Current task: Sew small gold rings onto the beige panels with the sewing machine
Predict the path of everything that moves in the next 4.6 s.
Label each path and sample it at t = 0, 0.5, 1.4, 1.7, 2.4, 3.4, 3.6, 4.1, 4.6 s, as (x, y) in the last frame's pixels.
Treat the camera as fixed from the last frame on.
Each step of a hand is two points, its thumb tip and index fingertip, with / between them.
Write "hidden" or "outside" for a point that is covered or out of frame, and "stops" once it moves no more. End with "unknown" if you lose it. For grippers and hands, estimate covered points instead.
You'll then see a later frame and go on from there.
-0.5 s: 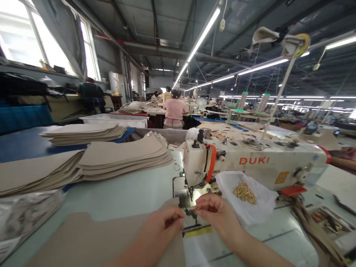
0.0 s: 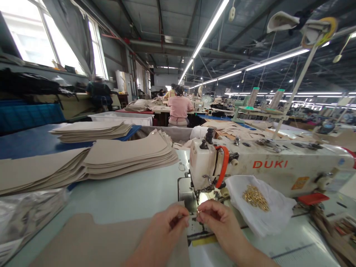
small gold ring: (197, 214) (195, 216) (189, 217) (189, 217) (188, 224) (189, 228) (188, 222) (191, 218) (191, 217)
left hand: (186, 220)/(189, 227) (187, 218)/(190, 224) (184, 220)/(186, 228) (186, 219)/(186, 229) (189, 213)/(188, 215) (180, 236)/(183, 233) (178, 232)/(182, 232) (190, 225)/(186, 221) (186, 224)/(185, 222)
right hand: (198, 215)/(199, 212) (200, 218)/(198, 211) (189, 219)/(187, 219) (189, 220)/(186, 219) (188, 222)/(192, 221) (189, 244)/(193, 233) (196, 232)/(195, 231) (198, 224)/(198, 226) (195, 225)/(196, 220)

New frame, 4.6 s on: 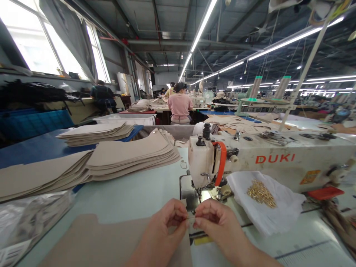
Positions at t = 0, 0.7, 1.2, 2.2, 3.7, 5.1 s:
small gold ring: (192, 216) (192, 217) (196, 214) (188, 222) hidden hidden
small beige fabric strip: (191, 221) (192, 223) (199, 219) (193, 222) (194, 216) hidden
beige fabric panel: (120, 244) (120, 244) (120, 244) (120, 244) (133, 257) (135, 250)
left hand: (186, 223)/(186, 221) (188, 221)/(188, 222) (176, 221)/(181, 215) (187, 231)/(195, 223) (191, 220)/(193, 231) (191, 218)/(194, 228)
right hand: (196, 224)/(197, 219) (198, 222)/(195, 230) (202, 219)/(202, 224) (195, 224)/(195, 228) (196, 219)/(197, 221) (204, 254)/(205, 252)

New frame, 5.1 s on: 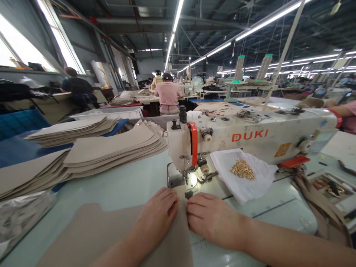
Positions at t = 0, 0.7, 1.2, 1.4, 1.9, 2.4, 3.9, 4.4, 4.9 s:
beige fabric panel: (122, 234) (127, 222) (128, 221) (128, 222) (125, 225) (130, 217) (138, 207) (137, 205) (140, 200)
left hand: (176, 200)/(179, 207) (182, 197)/(183, 205) (183, 196)/(184, 203) (183, 196)/(184, 203) (180, 199)/(185, 203) (181, 195)/(187, 196) (182, 188)/(188, 182) (180, 195)/(186, 183) (180, 193)/(185, 182)
right hand: (188, 227)/(189, 225) (185, 222)/(183, 225) (185, 223)/(183, 226) (185, 223)/(183, 225) (187, 218)/(182, 212) (188, 211)/(187, 208) (189, 202)/(188, 199) (189, 204)/(191, 203) (189, 200)/(190, 199)

